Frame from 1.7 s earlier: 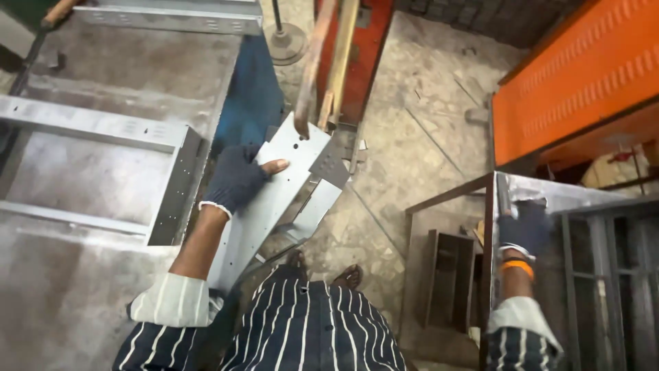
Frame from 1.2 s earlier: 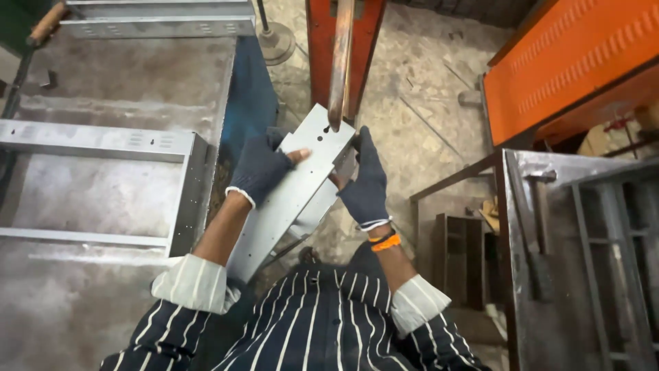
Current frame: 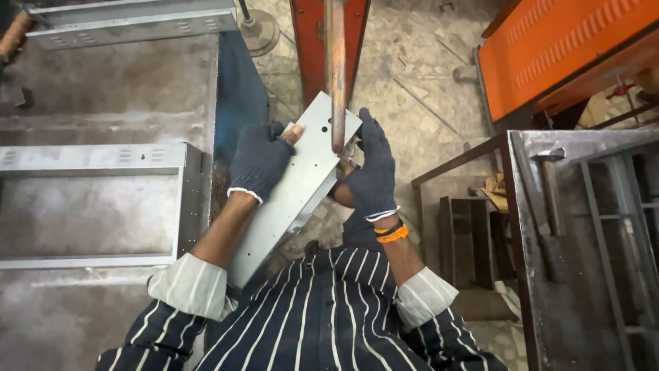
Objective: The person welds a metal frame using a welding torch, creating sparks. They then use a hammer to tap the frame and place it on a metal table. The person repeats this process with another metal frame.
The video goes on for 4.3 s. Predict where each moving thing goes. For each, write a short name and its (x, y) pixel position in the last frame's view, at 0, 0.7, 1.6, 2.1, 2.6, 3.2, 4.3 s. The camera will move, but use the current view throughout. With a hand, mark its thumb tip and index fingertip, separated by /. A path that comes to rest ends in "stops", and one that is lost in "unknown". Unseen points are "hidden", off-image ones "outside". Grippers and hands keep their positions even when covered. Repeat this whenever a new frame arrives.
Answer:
grey sheet-metal frame: (293, 191) (265, 168) (263, 159) (267, 189) (304, 252) (425, 311) outside
left hand: (300, 128)/(287, 146) (291, 113)/(275, 131) (296, 115)/(273, 130) (285, 126)/(271, 149) (355, 203)/(334, 221) (514, 308)/(466, 306) (580, 208)/(579, 185)
right hand: (338, 159)/(364, 113) (345, 180)/(357, 134) (345, 184)/(356, 143) (362, 200)/(370, 150) (379, 249)/(382, 224) (471, 358)/(478, 343) outside

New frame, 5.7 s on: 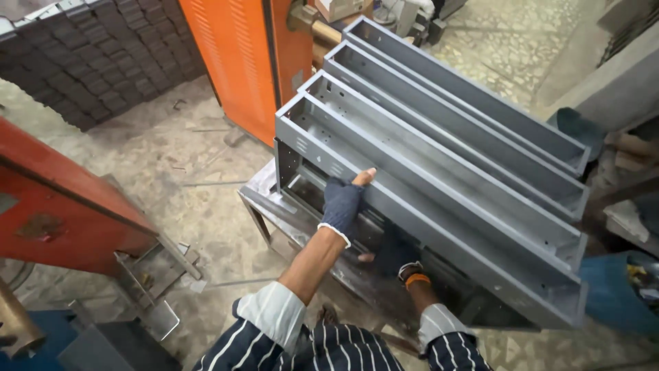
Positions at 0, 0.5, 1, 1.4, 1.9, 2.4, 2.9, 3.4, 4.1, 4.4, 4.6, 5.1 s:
grey sheet-metal frame: (417, 232) (423, 221) (422, 223) (426, 221) (430, 223) (431, 219) (431, 221) (429, 214) (410, 212) (402, 211) (397, 220) (384, 210)
wooden-handled hammer: (294, 206) (294, 206) (294, 206) (294, 206) (294, 206) (294, 206) (292, 215) (291, 220) (284, 211) (273, 216) (261, 221) (264, 207)
black-handled metal file: (286, 222) (286, 222) (286, 222) (286, 222) (286, 222) (286, 222) (286, 222) (303, 253) (283, 274) (276, 281) (272, 285) (272, 285)
left hand: (372, 169)/(362, 175) (378, 167)/(375, 180) (379, 166)/(377, 176) (380, 167)/(377, 181) (382, 166)/(367, 181) (305, 226)/(307, 220) (305, 232)/(309, 218) (297, 222)/(257, 218) (275, 194)/(240, 185) (297, 140)/(259, 129) (289, 154)/(267, 150) (178, 300)/(186, 296)
right hand: (363, 255)/(394, 217) (372, 263)/(385, 217) (372, 264)/(382, 215) (372, 263)/(383, 215) (373, 264)/(385, 216) (372, 264)/(387, 216) (373, 266)/(385, 216) (368, 264)/(380, 221) (287, 231)/(291, 216) (279, 218)/(281, 200) (276, 217)/(276, 196) (283, 227)/(276, 204)

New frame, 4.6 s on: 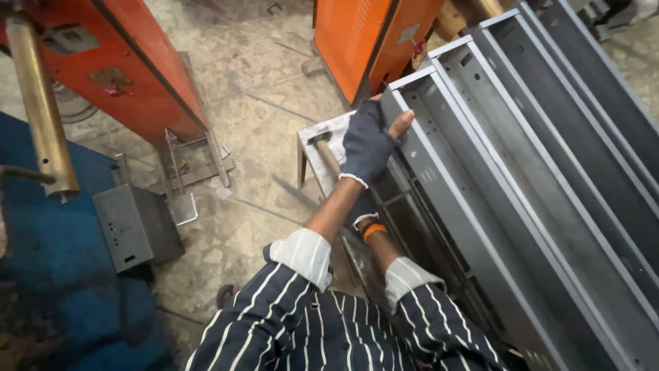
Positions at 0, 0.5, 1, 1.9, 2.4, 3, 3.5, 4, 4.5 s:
grey sheet-metal frame: (479, 237) (472, 220) (472, 220) (480, 233) (490, 237) (406, 174) stops
wooden-handled hammer: (332, 163) (341, 151) (338, 160) (346, 166) stops
left hand: (409, 114)/(383, 96) (224, 194)/(232, 193) (278, 204)/(279, 202) (366, 165)/(354, 151) (382, 168)/(370, 158) (318, 191)/(319, 187) (120, 236)/(124, 231) outside (45, 285)/(41, 283)
right hand: (345, 165)/(354, 145) (345, 177)/(351, 153) (345, 189)/(353, 165) (380, 194)/(388, 176) (395, 213)/(445, 190) (342, 208)/(366, 189) (165, 257)/(166, 252) (88, 290)/(93, 282) (128, 278)/(128, 271)

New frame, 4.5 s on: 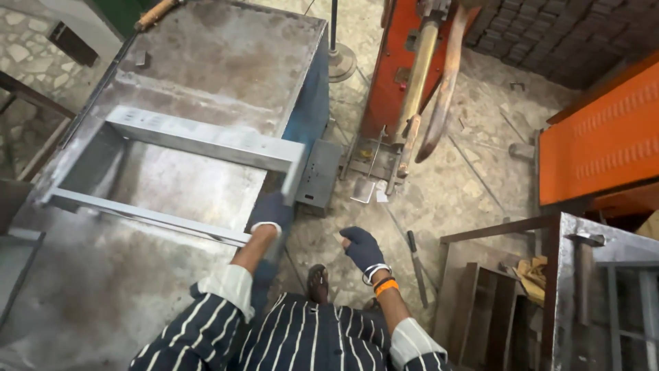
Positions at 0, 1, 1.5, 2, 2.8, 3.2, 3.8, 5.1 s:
grey sheet-metal frame: (175, 177) (508, 339) (482, 312) (472, 282) (523, 279) (528, 282) (510, 278) (537, 304)
wooden-handled hammer: (585, 276) (585, 276) (585, 276) (585, 276) (596, 290) (596, 284) (590, 285) (585, 278)
left hand: (291, 203)/(284, 199) (448, 313)/(443, 291) (431, 287)/(427, 266) (435, 270)/(433, 263) (448, 263)/(440, 255) (456, 267)/(446, 252) (445, 260)/(437, 248) (438, 261)/(436, 248)
right hand: (343, 238)/(342, 232) (459, 265)/(442, 244) (439, 250)/(425, 229) (450, 235)/(447, 226) (582, 333)/(612, 336) (572, 314)/(588, 323) (590, 297)/(601, 292) (467, 275)/(470, 269)

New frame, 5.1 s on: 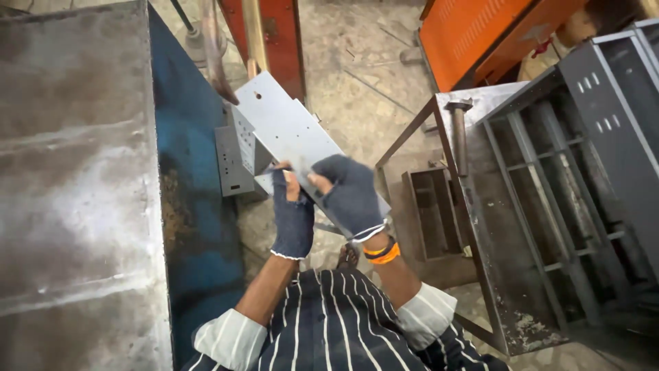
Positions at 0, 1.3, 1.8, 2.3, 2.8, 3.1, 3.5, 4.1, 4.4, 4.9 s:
grey sheet-metal frame: (304, 160) (297, 163) (288, 160) (295, 161) (296, 154) (301, 157) (319, 155) (328, 154) (330, 155) (328, 165)
left hand: (288, 176)/(290, 166) (225, 121)/(228, 113) (234, 99)/(235, 82) (246, 98)/(249, 85) (247, 105)/(251, 88) (246, 101)/(246, 85) (248, 103)/(242, 89) (253, 107)/(244, 99) (252, 110)/(244, 103) (252, 113)/(247, 106)
right hand: (317, 177)/(320, 170) (285, 173)/(287, 105) (280, 172)/(286, 104) (278, 165)/(278, 99) (281, 166)/(276, 100) (285, 163)/(279, 101) (290, 165)/(282, 106) (297, 166)/(285, 108) (296, 169)/(283, 112) (291, 174)/(283, 115)

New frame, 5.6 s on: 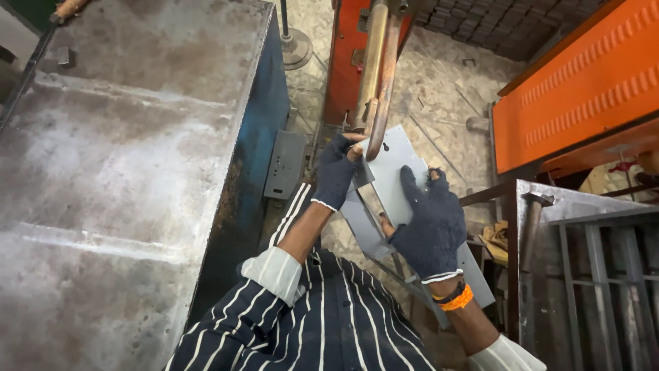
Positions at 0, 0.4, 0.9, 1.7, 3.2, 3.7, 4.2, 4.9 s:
grey sheet-metal frame: (417, 222) (417, 223) (416, 225) (412, 222) (411, 217) (422, 214) (460, 207) (452, 214)
left hand: (360, 146)/(362, 138) (366, 175)/(360, 127) (370, 164)/(367, 139) (370, 153)/(368, 133) (372, 148)/(365, 127) (380, 166)/(364, 119) (399, 190)/(364, 142) (397, 190)/(357, 130)
right hand: (384, 221)/(406, 170) (386, 220)/(408, 169) (384, 221)/(413, 168) (378, 205)/(401, 153) (377, 198)/(398, 143) (385, 199)/(402, 145) (423, 207)/(409, 153) (414, 213)/(411, 157)

